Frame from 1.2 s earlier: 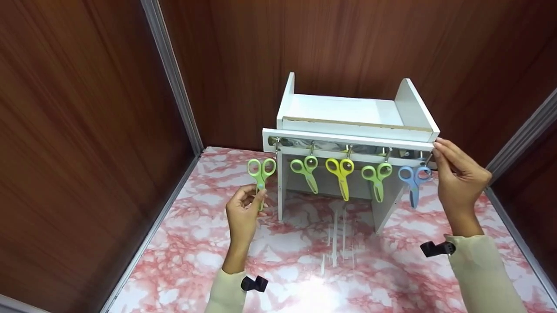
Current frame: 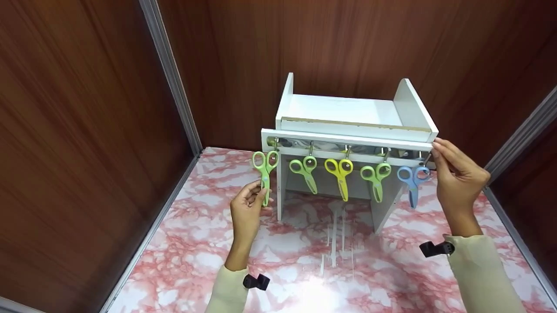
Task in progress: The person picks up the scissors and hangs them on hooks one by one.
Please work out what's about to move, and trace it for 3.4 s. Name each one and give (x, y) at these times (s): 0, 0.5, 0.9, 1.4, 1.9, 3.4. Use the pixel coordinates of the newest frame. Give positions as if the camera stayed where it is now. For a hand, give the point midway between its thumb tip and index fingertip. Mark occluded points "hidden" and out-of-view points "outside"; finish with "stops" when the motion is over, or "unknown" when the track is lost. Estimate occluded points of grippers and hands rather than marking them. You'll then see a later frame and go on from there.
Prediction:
light green scissors: (265, 173) (267, 173) (267, 174) (268, 173) (271, 173) (276, 169)
left hand: (270, 183) (270, 184) (273, 186) (276, 188) (279, 191) (285, 195)

